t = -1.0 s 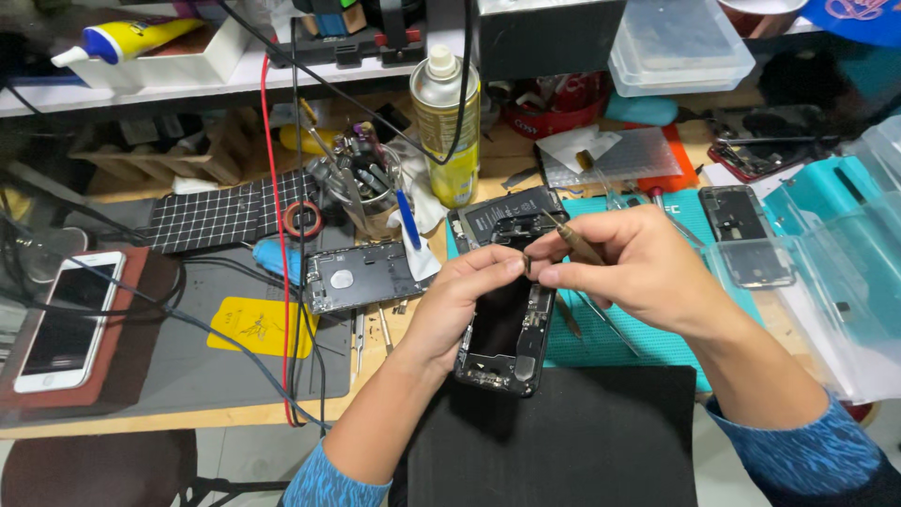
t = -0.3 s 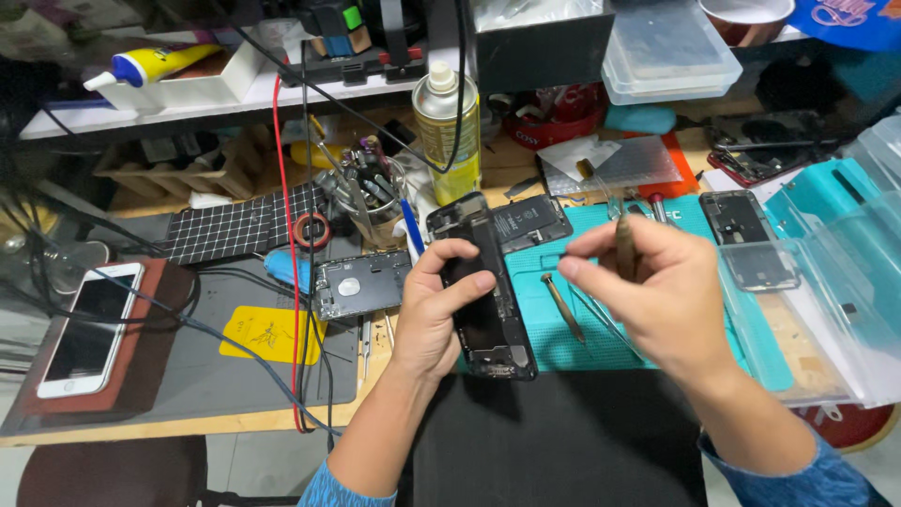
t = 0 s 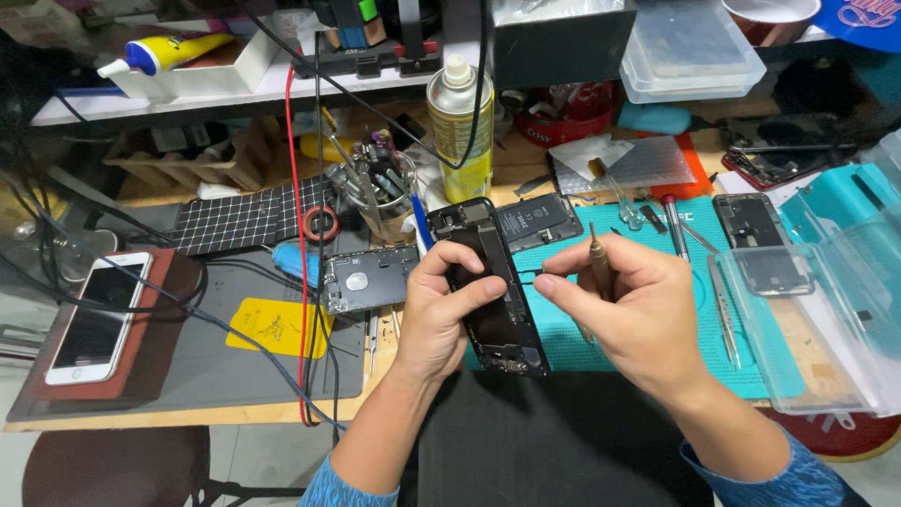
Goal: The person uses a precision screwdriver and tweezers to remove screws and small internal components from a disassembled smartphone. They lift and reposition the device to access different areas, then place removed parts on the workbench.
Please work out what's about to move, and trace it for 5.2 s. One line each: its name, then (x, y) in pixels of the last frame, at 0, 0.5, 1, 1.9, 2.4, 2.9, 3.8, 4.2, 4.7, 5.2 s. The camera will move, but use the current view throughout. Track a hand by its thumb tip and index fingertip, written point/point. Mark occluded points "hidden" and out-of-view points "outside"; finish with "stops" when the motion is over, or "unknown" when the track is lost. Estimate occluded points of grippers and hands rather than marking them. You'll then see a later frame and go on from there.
opened black smartphone: (489, 289) (491, 288) (494, 289) (495, 310) (474, 272) (476, 274) (479, 240) (488, 254) (493, 271) (489, 271)
brass precision screwdriver: (601, 270) (605, 268) (593, 266) (566, 278) (572, 280) (560, 284) (599, 257) (596, 259) (574, 277) (581, 273)
left hand: (498, 285)/(472, 269) (506, 289)/(482, 273) (514, 291)/(494, 275) (502, 294)/(487, 275) (487, 260)/(469, 251) (491, 256)/(467, 249) (480, 264)/(491, 251) (479, 286)/(497, 252) (512, 317)/(505, 245) (509, 323)/(498, 246)
right hand: (548, 282)/(553, 271) (550, 280)/(556, 269) (550, 276)/(545, 266) (530, 318)/(532, 296) (529, 294)/(528, 283) (525, 309)/(525, 294) (559, 275)/(555, 253) (559, 274)/(550, 263) (543, 297)/(540, 270) (546, 292)/(536, 274)

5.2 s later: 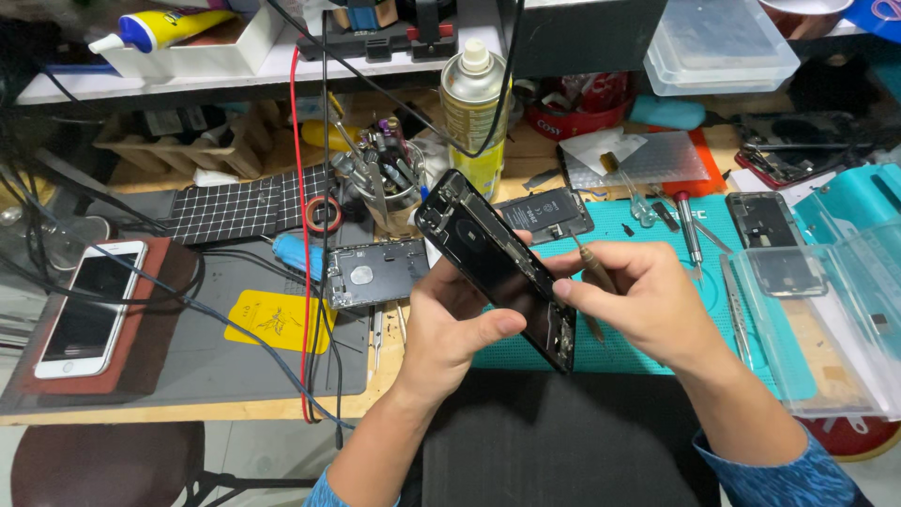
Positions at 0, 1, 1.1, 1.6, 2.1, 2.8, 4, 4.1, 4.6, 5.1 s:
opened black smartphone: (500, 268) (502, 266) (501, 265) (484, 263) (539, 295) (542, 301) (587, 305) (597, 307) (548, 282) (519, 288)
brass precision screwdriver: (594, 270) (595, 266) (593, 264) (614, 257) (629, 244) (630, 265) (679, 295) (672, 293) (688, 307) (716, 330)
small brush with clear handle: (628, 186) (628, 186) (628, 186) (628, 186) (628, 186) (628, 186) (628, 186) (628, 186) (623, 179) (632, 220)
left hand: (523, 322)/(511, 242) (524, 321)/(513, 239) (521, 318)/(512, 238) (478, 270)/(530, 243) (535, 301)/(553, 282) (492, 254)/(493, 230) (608, 263)/(618, 276) (624, 267)/(620, 286) (580, 316)/(553, 221) (549, 334)/(522, 227)
right hand: (557, 290)/(547, 271) (553, 294)/(548, 271) (552, 295)/(548, 272) (563, 263)/(568, 252) (578, 253)/(580, 238) (575, 272)/(581, 264) (672, 297)/(686, 283) (667, 297)/(684, 292) (622, 194)/(639, 192) (637, 228)/(612, 199)

